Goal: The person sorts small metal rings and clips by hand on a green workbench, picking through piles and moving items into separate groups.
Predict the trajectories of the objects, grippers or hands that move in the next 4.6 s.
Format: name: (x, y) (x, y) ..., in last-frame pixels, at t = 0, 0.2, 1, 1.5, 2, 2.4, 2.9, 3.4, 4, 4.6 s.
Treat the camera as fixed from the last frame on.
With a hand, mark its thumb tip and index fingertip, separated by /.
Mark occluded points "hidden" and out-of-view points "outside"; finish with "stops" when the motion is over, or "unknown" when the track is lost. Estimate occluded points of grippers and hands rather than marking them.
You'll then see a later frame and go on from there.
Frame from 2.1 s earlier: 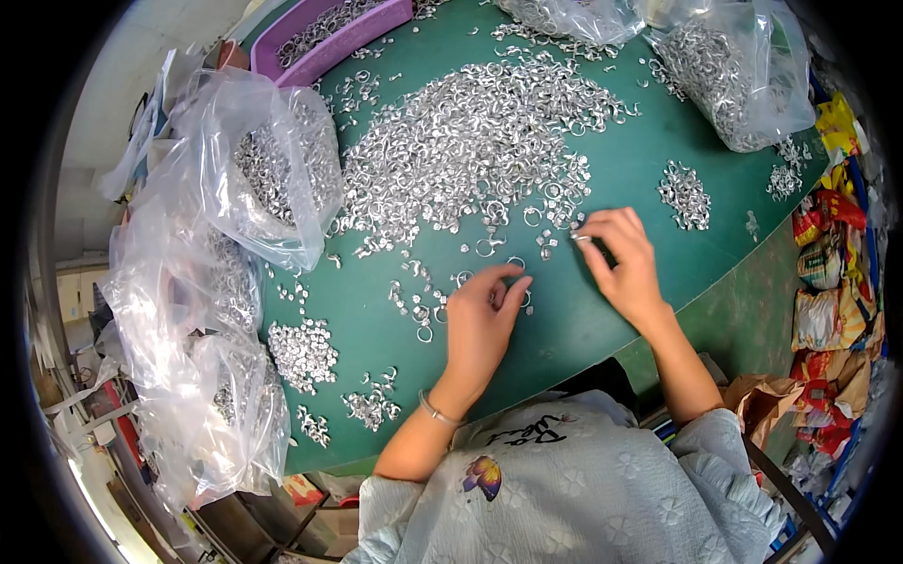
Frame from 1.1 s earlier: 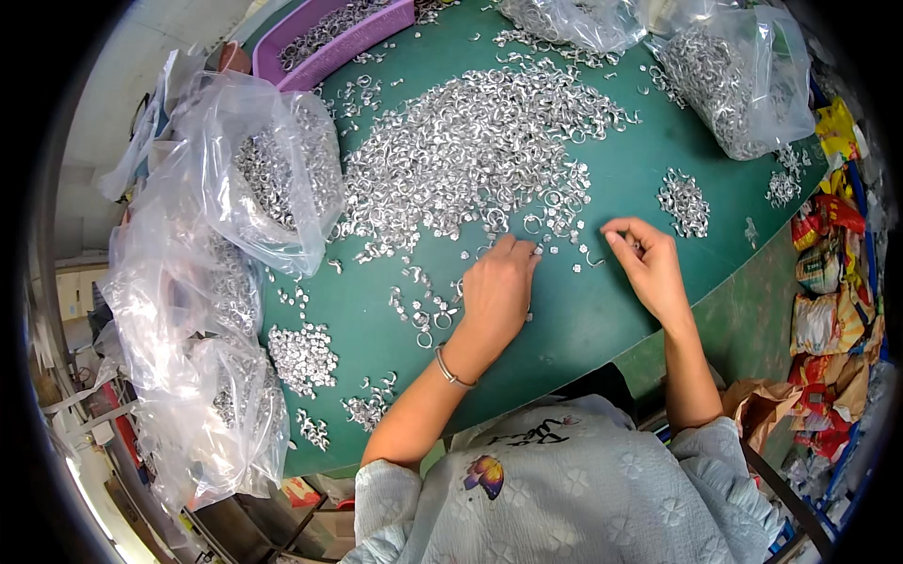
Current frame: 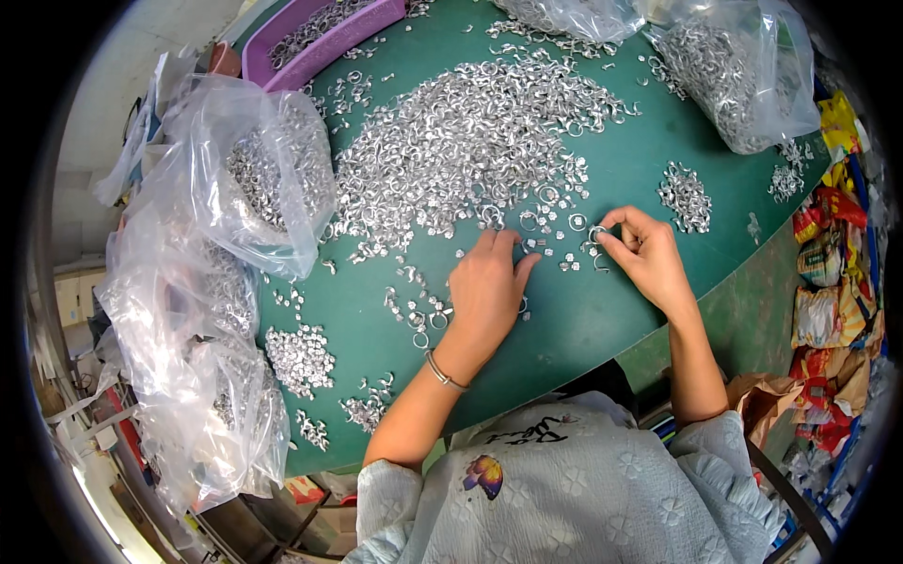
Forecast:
handful of curved silver clips: hidden hidden (505, 306) (510, 308) (490, 275) hidden hidden hidden (507, 268) (505, 267)
small bunch of silver clips: hidden hidden hidden (639, 217) hidden hidden hidden hidden (631, 201) (630, 212)
left hand: (531, 259)/(513, 243) (524, 266)/(510, 251) (507, 271)/(529, 265) (505, 276)/(524, 267) (519, 252)/(523, 250) (522, 234)/(515, 223) (542, 224)/(528, 219) (522, 262)/(515, 256) (515, 224)/(531, 226) (554, 237)/(553, 221)
right hand: (601, 240)/(610, 229) (624, 236)/(630, 224) (611, 232)/(613, 222) (644, 194)/(632, 194) (579, 213)/(584, 210) (575, 215)/(584, 209) (588, 174)/(585, 148) (591, 202)/(590, 186) (627, 184)/(619, 194) (599, 212)/(598, 201)

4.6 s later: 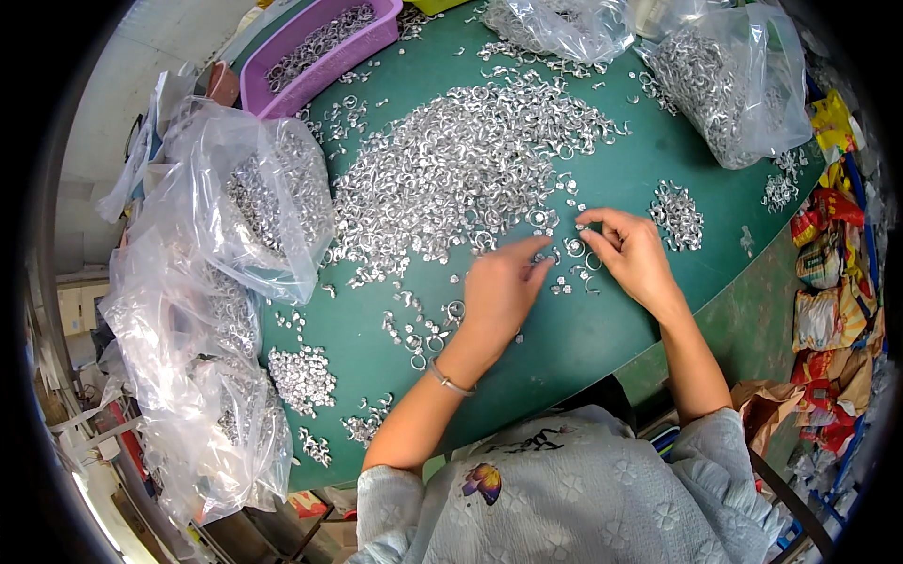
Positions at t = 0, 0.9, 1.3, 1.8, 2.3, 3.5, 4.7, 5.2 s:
handful of curved silver clips: (495, 293) (491, 291) (495, 264) (533, 299) (525, 285) (478, 294) (471, 310) (462, 322)
small bunch of silver clips: (618, 233) (618, 247) (619, 246) (621, 244) hidden hidden hidden (593, 217)
left hand: (544, 261)/(542, 245) (490, 237)/(514, 258) (527, 248)/(533, 250) (549, 249)/(564, 275) (531, 232)/(552, 262) (491, 256)/(507, 259) (478, 268)/(496, 281) (469, 275)/(488, 287)
right hand: (588, 234)/(587, 223) (591, 244)/(588, 243) (582, 268)/(583, 255) (577, 245)/(577, 230) (561, 263)/(558, 256) (554, 201)/(556, 189) (554, 211)/(562, 207) (578, 204)/(570, 208)

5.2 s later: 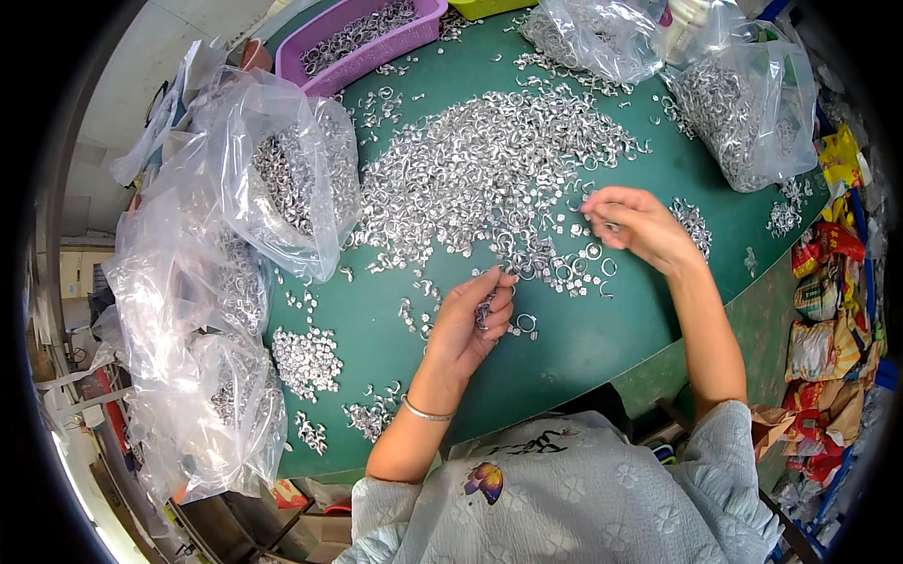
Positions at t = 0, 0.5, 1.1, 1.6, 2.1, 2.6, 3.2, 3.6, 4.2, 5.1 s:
handful of curved silver clips: (483, 313) (476, 315) (486, 320) (485, 320) (484, 324) (482, 324) (479, 325) (478, 327) (474, 341) hidden
right hand: (601, 213)/(594, 215) (644, 214)/(649, 200) (594, 194)/(595, 188) (586, 185)/(590, 177) (594, 197)/(599, 185) (599, 200)/(600, 197) (645, 167)/(632, 172) (608, 222)/(612, 210) (526, 135)/(517, 130) (566, 272)/(561, 255)

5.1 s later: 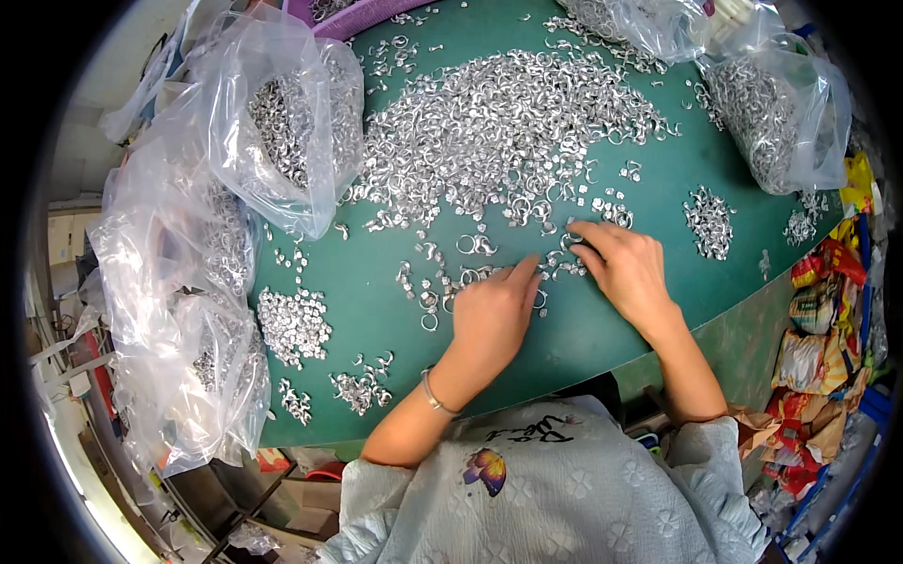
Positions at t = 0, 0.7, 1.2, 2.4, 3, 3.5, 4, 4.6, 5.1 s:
handful of curved silver clips: hidden (528, 298) hidden (475, 319) (472, 326) (454, 334) (451, 339) (446, 347) (444, 348)
left hand: (537, 281)/(535, 258) (543, 253)/(556, 267) (533, 269)/(529, 254) (483, 282)/(505, 269) (479, 291)/(498, 274) (459, 297)/(477, 280) (450, 301)/(467, 286) (444, 309)/(461, 293) (439, 311)/(456, 295)
right hand: (581, 248)/(578, 230) (568, 260)/(564, 247) (576, 250)/(581, 242) (564, 233)/(566, 228) (548, 252)/(561, 244) (559, 242)/(564, 246) (483, 264)/(485, 253) (475, 235)/(483, 227) (493, 281)/(495, 267)

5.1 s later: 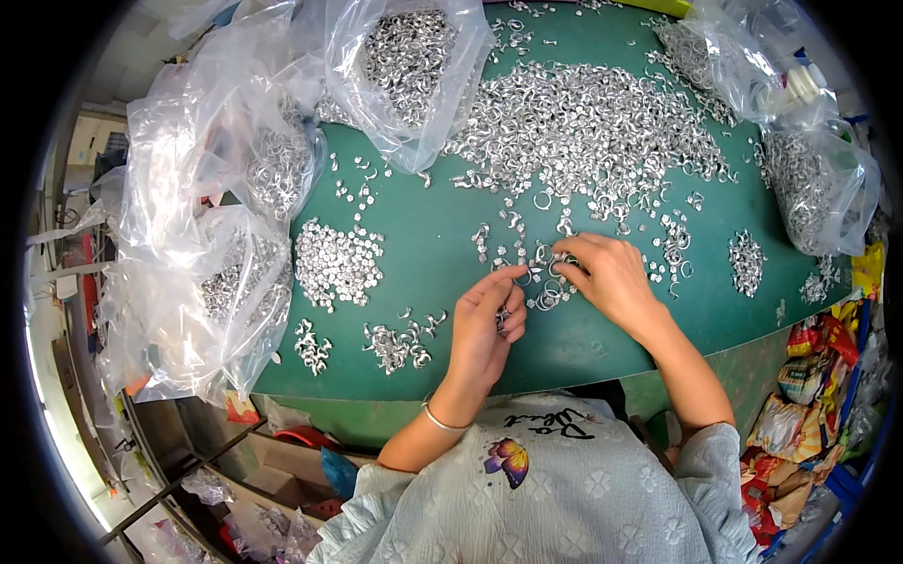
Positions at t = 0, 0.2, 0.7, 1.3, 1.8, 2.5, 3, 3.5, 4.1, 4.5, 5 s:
handful of curved silver clips: (501, 319) (500, 318) (494, 319) (473, 322) (478, 306) (485, 279) hidden hidden (544, 280) (505, 254) (515, 276)
small bunch of silver clips: hidden hidden hidden (600, 258) (580, 256) (552, 254) hidden hidden (613, 262) stops
left hand: (506, 280)/(524, 269) (505, 280)/(524, 269) (500, 281)/(517, 269) (479, 285)/(489, 273) (498, 290)/(489, 270) (513, 259)/(512, 247) (524, 238)/(515, 227) (557, 237)/(550, 219) (564, 236)/(570, 259) (503, 212)/(535, 231) (498, 238)/(538, 229)
right hand: (560, 265)/(564, 253) (568, 254)/(573, 250) (561, 250)/(571, 243) (592, 219)/(589, 239) (541, 262)/(538, 245) (553, 219)/(533, 231) (593, 219)/(600, 201) (598, 212)/(600, 206) (578, 250)/(574, 253) (573, 238)/(572, 232) (617, 227)/(599, 238)

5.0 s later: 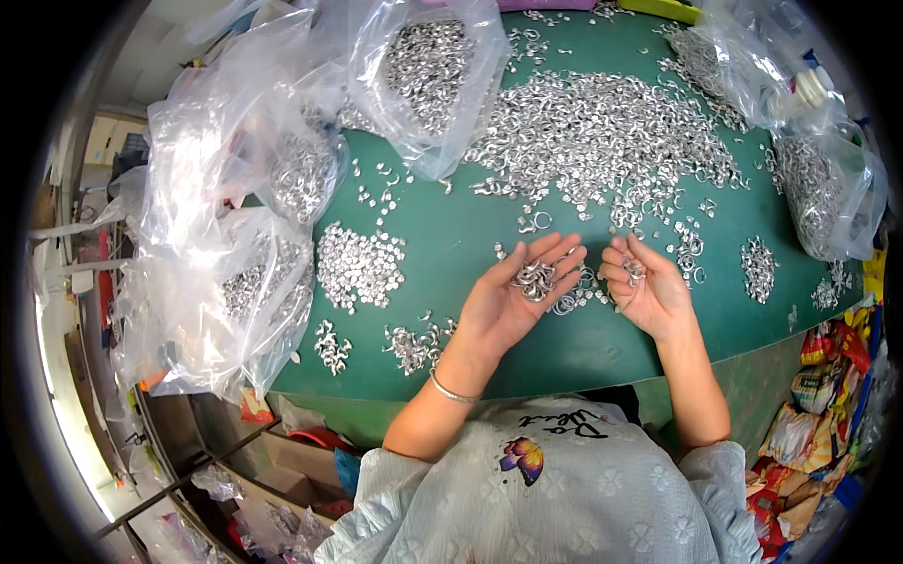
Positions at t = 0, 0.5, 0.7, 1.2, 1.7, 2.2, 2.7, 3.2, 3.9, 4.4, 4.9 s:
handful of curved silver clips: (533, 281) (480, 344) (414, 350) (410, 340) hidden hidden hidden hidden hidden hidden hidden
small bunch of silver clips: (634, 272) (624, 320) (641, 332) (642, 341) (756, 307) hidden hidden hidden hidden hidden hidden
left hand: (517, 243)/(557, 235) (450, 312)/(488, 292) (393, 324)/(408, 308) (372, 321)/(378, 308) (415, 335)/(407, 319) (447, 318)/(446, 303) (534, 243)/(527, 230) (524, 251)/(533, 242) (568, 258)/(578, 256) (612, 230)/(602, 211) (602, 230)/(597, 218)
right hand: (633, 234)/(614, 244) (627, 284)/(610, 288) (633, 296)/(622, 298) (637, 304)/(627, 305) (767, 276)/(751, 279) (729, 257)/(735, 249) (570, 255)/(573, 239) (648, 238)/(639, 247) (644, 237)/(645, 223) (643, 240)/(645, 228) (655, 229)/(656, 230)

